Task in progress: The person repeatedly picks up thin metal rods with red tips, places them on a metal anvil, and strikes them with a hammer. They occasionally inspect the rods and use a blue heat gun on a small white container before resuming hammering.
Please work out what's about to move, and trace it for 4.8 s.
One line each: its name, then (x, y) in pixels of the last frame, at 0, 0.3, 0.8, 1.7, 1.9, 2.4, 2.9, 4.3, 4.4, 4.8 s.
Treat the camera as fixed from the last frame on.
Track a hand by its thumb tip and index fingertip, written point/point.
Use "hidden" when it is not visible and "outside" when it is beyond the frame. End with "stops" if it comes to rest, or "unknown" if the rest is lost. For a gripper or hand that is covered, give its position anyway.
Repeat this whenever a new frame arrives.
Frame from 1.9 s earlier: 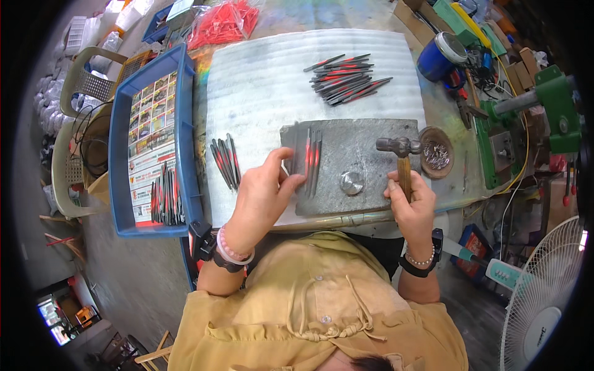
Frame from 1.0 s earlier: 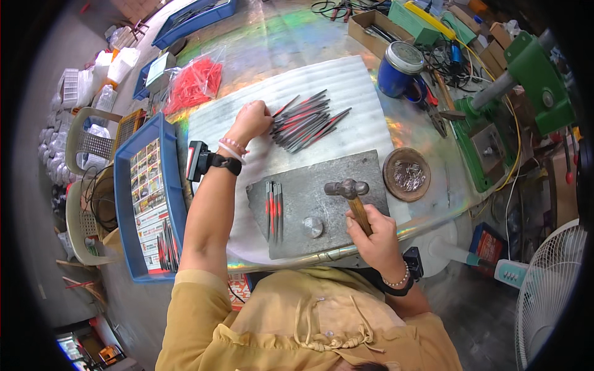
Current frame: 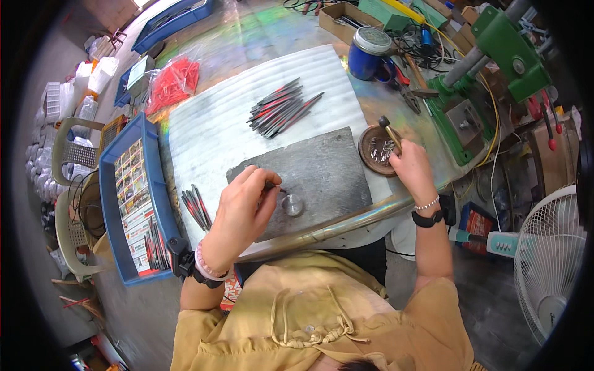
ball-peen hammer with wooden handle: (394, 136) (394, 135) (412, 131) (328, 197) (326, 204) (319, 194) (331, 179) stops
black and red tweezers: (274, 186) (262, 186) (268, 221) (262, 217) (261, 218) (252, 216) (261, 202) (270, 201) (270, 201) (303, 224)
left hand: (272, 189)/(273, 182) (268, 191)/(269, 184) (270, 221)/(272, 215) (269, 224)/(278, 218) (269, 225)/(278, 219) (258, 219)/(266, 215) (281, 209)/(283, 206) (285, 205)/(287, 205) (286, 206)/(288, 206) (290, 218)/(301, 209)
right hand: (392, 154)/(401, 153) (394, 148)/(398, 149) (396, 147)/(400, 146) (298, 229)/(304, 227) (297, 228)/(305, 223) (307, 218)/(315, 190) (331, 197)/(331, 183) (328, 198)/(327, 183) (329, 198)/(330, 184) (326, 202)/(326, 182)

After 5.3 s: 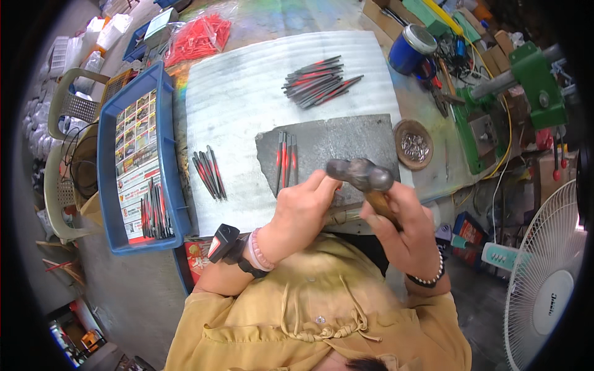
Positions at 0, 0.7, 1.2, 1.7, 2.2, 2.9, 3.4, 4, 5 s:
ball-peen hammer with wooden handle: (373, 193) (410, 198) (377, 172) stops
black and red tweezers: (324, 189) (304, 168) (293, 171) (297, 206) (334, 215) (311, 228) (302, 235) (296, 251) (299, 248)
black and red tweezer piece: hidden hidden hidden (449, 166) (346, 233) (312, 237) (296, 241) (291, 255) (298, 245)
left hand: (324, 196)/(336, 186) (324, 186)/(331, 182) (303, 181)/(304, 166) (298, 204)/(308, 201) (330, 227)/(336, 213) (314, 238)/(317, 227) (307, 220)/(309, 225) (305, 232)/(305, 241) (301, 220)/(306, 225)
right hand: (373, 217)/(376, 193) (405, 226)/(410, 186) (425, 167)/(429, 155) (449, 149)/(452, 147) (357, 223)/(357, 216) (316, 226)/(322, 218) (311, 198)/(319, 204) (309, 216)/(317, 219) (304, 196)/(313, 205)

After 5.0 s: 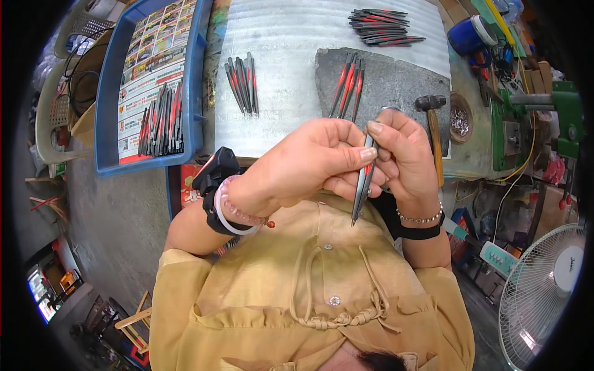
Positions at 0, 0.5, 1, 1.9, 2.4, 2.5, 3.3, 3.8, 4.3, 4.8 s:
black and red tweezers: (361, 181) (358, 170) (271, 70) (279, 75) stops
black and red tweezer piece: (368, 174) (367, 166) (370, 174) (366, 179) (368, 163) (364, 163) (364, 187) (373, 169) (372, 173) (371, 153)
black and red tweezers: (341, 83) (341, 83) (341, 83) (353, 77) (359, 137) (359, 142) (357, 186) (369, 169) (367, 173) (348, 152)
left hand: (371, 147)/(370, 156) (366, 134)/(367, 147) (276, 79)/(266, 74) (343, 84)/(339, 76) (348, 144)/(361, 134) (351, 149)/(362, 140) (364, 170)/(361, 171) (383, 144)/(372, 155) (386, 150)/(371, 160) (355, 124)/(346, 130)
right hand: (374, 122)/(381, 136) (377, 115)/(382, 132) (387, 131)/(388, 140) (375, 154)/(379, 159) (384, 144)/(384, 145) (380, 143)/(380, 144) (373, 148)/(380, 158) (382, 119)/(391, 134) (387, 121)/(392, 136) (391, 115)/(388, 129)

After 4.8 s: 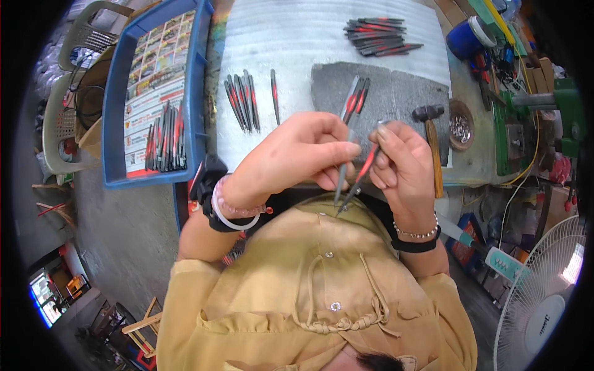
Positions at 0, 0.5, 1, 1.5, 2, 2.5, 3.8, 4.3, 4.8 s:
black and red tweezer piece: (366, 169) (377, 193) (373, 197) (362, 197) (368, 195) (366, 184) (367, 190) (359, 188) (375, 194)
black and red tweezers: (343, 169) (292, 127) (257, 101) stops
black and red tweezers: (350, 100) (350, 100) (350, 100) (358, 92) (346, 145) (360, 181) (357, 194) (352, 189) (252, 82)
left hand: (349, 141)/(341, 147) (283, 91)/(268, 77) (334, 101)/(323, 92) (357, 101)/(349, 90) (345, 141)/(345, 123) (360, 194)/(358, 181) (368, 167)/(369, 168) (367, 164)/(363, 164) (258, 90)/(248, 85)
right hand: (385, 130)/(383, 145) (389, 157)/(392, 166) (385, 169)/(388, 174) (369, 176)/(374, 181) (379, 170)/(381, 174) (367, 174)/(373, 175) (378, 140)/(382, 157) (378, 139)/(378, 155) (391, 161)/(393, 170)

